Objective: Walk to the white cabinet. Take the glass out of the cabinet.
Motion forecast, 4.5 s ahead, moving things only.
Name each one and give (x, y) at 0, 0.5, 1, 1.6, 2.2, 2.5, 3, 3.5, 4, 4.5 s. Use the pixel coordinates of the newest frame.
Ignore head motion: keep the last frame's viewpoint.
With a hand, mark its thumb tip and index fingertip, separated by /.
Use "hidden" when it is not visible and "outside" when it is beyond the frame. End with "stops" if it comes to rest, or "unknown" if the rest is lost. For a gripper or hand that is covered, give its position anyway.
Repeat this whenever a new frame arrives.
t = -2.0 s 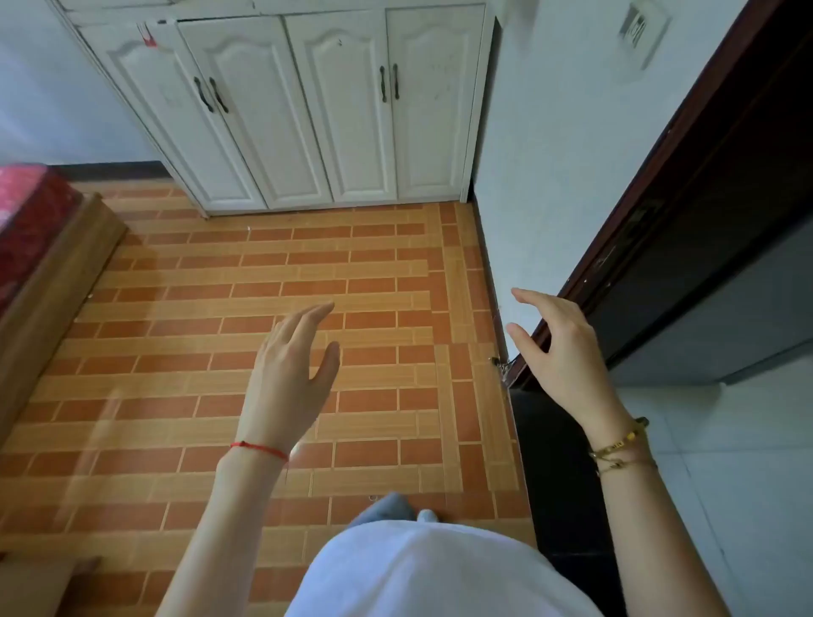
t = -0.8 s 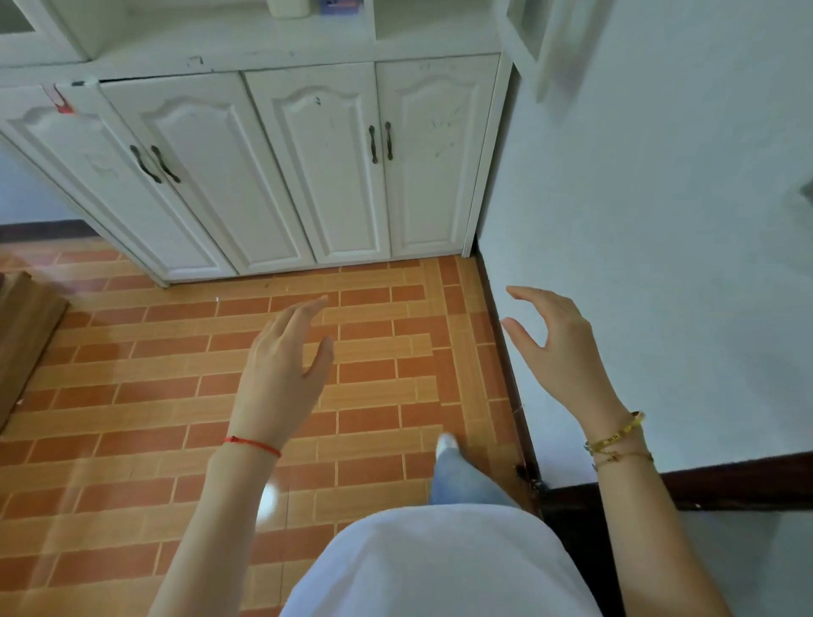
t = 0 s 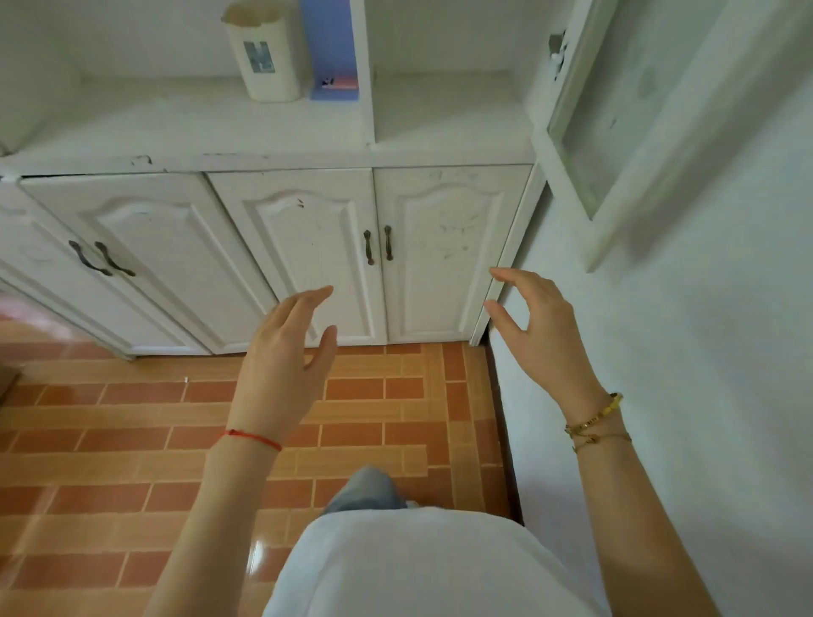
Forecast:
clear drinking glass: hidden hidden hidden outside outside outside outside outside outside (396, 46)
left hand: (331, 331)/(328, 289) (347, 169)/(345, 140) outside outside outside outside outside outside outside (291, 96)/(287, 72)
right hand: (488, 302)/(492, 271) (465, 158)/(470, 134) outside outside outside outside outside outside outside (383, 67)/(404, 16)

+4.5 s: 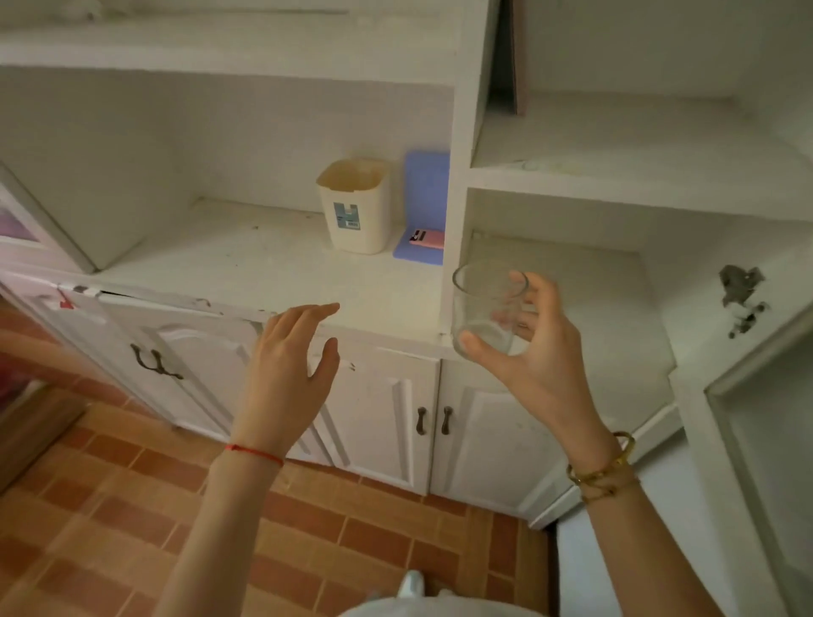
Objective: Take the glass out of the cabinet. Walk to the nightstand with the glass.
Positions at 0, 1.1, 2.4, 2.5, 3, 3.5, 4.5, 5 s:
clear drinking glass: (486, 309) (227, 360) outside outside outside outside outside hidden
left hand: (331, 343)/(335, 309) (112, 469)/(107, 440) outside outside outside outside outside unknown
right hand: (461, 337)/(506, 276) (212, 394)/(225, 330) outside outside outside outside outside unknown

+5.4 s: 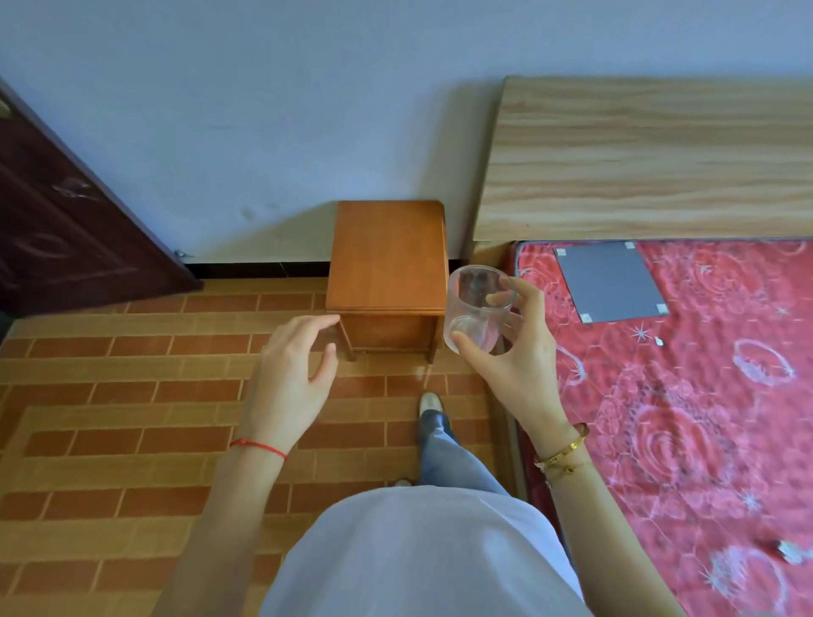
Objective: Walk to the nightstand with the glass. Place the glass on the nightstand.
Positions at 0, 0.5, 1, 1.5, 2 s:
clear drinking glass: (475, 310) (469, 177) (452, 145) (419, 172) (408, 204)
left hand: (331, 347)/(335, 321) (361, 197)/(364, 182) (368, 166)/(369, 155) (368, 211)/(365, 204) (374, 251)/(368, 243)
right hand: (457, 333)/(502, 276) (455, 194)/(485, 157) (441, 153)/(465, 132) (410, 182)/(427, 164) (401, 212)/(415, 197)

